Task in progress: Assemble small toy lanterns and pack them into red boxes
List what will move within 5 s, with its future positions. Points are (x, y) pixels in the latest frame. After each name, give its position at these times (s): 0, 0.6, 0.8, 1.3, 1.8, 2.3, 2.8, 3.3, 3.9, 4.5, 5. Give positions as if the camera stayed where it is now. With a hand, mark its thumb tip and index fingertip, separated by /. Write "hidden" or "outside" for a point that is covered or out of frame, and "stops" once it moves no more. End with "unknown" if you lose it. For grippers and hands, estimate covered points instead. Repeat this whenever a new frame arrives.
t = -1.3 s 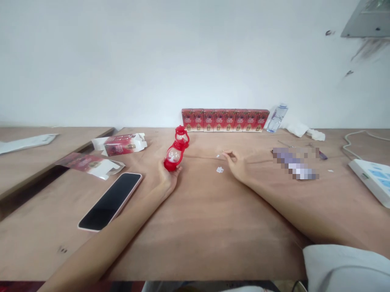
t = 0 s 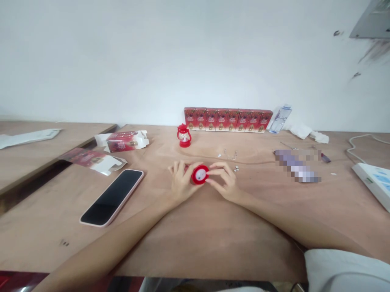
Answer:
white battery cover: (200, 174) (206, 177) (200, 171) (202, 173) (203, 175) (204, 176) (203, 176) (224, 164) hidden hidden hidden
left hand: (205, 177)/(200, 164) (205, 179)/(204, 168) (201, 175)/(199, 164) (202, 176)/(202, 165) (203, 174)/(203, 165) (201, 172)/(204, 167) (200, 171)/(203, 165) (197, 170)/(195, 158) (202, 174)/(198, 162) (207, 180)/(205, 166) (204, 175)/(205, 168)
right hand: (209, 179)/(207, 174) (214, 176)/(210, 178) (220, 159)/(218, 161) (217, 165)/(213, 163) (207, 176)/(206, 177) (206, 174)/(207, 178) (206, 172)/(206, 177) (224, 164)/(224, 167) (227, 160)/(227, 163) (208, 181)/(204, 180) (206, 180)/(208, 183)

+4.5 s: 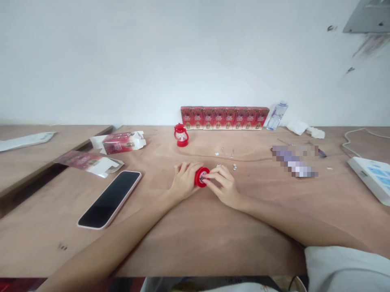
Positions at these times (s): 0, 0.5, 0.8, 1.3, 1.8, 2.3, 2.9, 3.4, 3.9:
red toy lantern: (200, 176) (201, 176) (201, 176) (201, 174) (201, 172) (201, 172) (191, 168) (198, 170) (189, 165)
silver button battery: hidden hidden hidden hidden hidden (209, 173) (222, 233) (222, 233) hidden
left hand: (205, 179)/(202, 165) (202, 174)/(203, 167) (202, 173)/(202, 167) (202, 172)/(201, 165) (204, 173)/(199, 164) (202, 172)/(198, 164) (196, 169)/(202, 164) (207, 179)/(219, 181) (191, 165)/(199, 158)
right hand: (205, 179)/(201, 179) (203, 179)/(206, 182) (204, 177)/(206, 181) (205, 177)/(204, 179) (207, 174)/(206, 177) (209, 171)/(212, 174) (213, 183)/(213, 181) (208, 180)/(206, 188) (216, 232)/(222, 228)

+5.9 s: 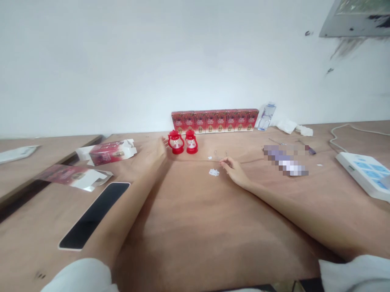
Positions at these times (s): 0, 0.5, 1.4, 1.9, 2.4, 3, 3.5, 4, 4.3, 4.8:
red lantern box: (177, 122) (177, 122) (135, 118) (197, 185) (196, 184) (204, 176) (203, 181) (199, 184) (202, 179) (228, 151)
black toy lantern: hidden hidden hidden hidden hidden (193, 178) (194, 182) (185, 187) (179, 178) (167, 148)
left hand: (162, 135)/(167, 138) (170, 125)/(175, 108) (133, 119)/(119, 117) (183, 187)/(176, 177) (181, 189)/(177, 179) unknown
right hand: (222, 162)/(221, 164) (221, 160)/(221, 164) (224, 165)/(222, 161) (207, 192)/(206, 168) (210, 188)/(204, 170) (209, 186)/(213, 164) (210, 188)/(213, 166) (208, 191)/(209, 171) (208, 186)/(212, 166) (221, 165)/(228, 156)

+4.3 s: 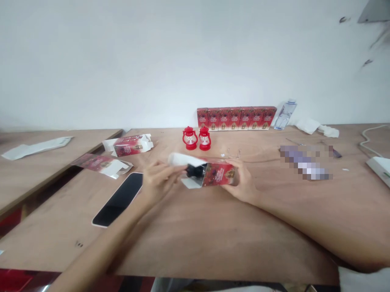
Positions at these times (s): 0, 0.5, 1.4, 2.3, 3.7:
red lantern box: (216, 174) (244, 148) (247, 80) (237, 87) (236, 82)
black toy lantern: (196, 171) (185, 142) (190, 154) stops
left hand: (181, 171)/(185, 171) (172, 131)/(172, 133) (223, 108)/(220, 100) (207, 121)/(203, 112) (211, 125)/(222, 117)
right hand: (220, 181)/(226, 162) (235, 162)/(241, 153) (244, 84)/(229, 93) (219, 106)/(233, 101) (228, 99)/(222, 103)

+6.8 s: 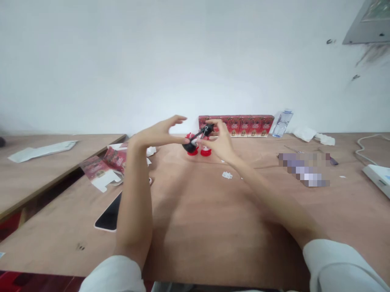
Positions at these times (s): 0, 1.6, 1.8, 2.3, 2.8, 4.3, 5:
black toy lantern: (199, 139) (208, 155) (205, 154) (202, 152) (212, 167) (206, 162) (206, 162)
thin wire lantern handle: (204, 131) (219, 126) (242, 145) hidden hidden hidden hidden
white battery cover: hidden hidden hidden (202, 152) (213, 167) (208, 161) (207, 161)
left hand: (189, 141)/(187, 121) (204, 154)/(202, 151) (201, 153)/(200, 151) (209, 156)/(202, 143) (217, 172)/(216, 158) (211, 167)/(208, 157) (212, 166)/(208, 156)
right hand: (199, 142)/(205, 125) (229, 124)/(229, 132) (241, 143)/(242, 147) (229, 158)/(228, 157) (216, 166)/(215, 169) (209, 163)/(209, 162) (212, 167)/(208, 163)

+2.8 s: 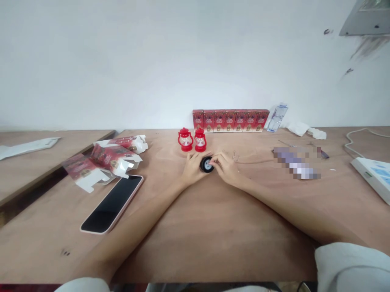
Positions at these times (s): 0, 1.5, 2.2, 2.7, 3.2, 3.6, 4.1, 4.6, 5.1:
black toy lantern: (207, 164) (201, 159) (200, 158) (199, 155) (201, 157) (203, 158) (203, 158) stops
white battery cover: (208, 164) (203, 158) (201, 157) hidden hidden hidden hidden hidden hidden
left hand: (211, 168)/(211, 154) (206, 164)/(202, 153) (206, 163)/(202, 153) (204, 160)/(198, 151) (206, 162)/(201, 152) (207, 163)/(202, 152) (208, 163)/(203, 153) stops
right hand: (211, 162)/(209, 165) (203, 159)/(204, 158) (206, 163)/(203, 160) (210, 153)/(212, 156) unknown

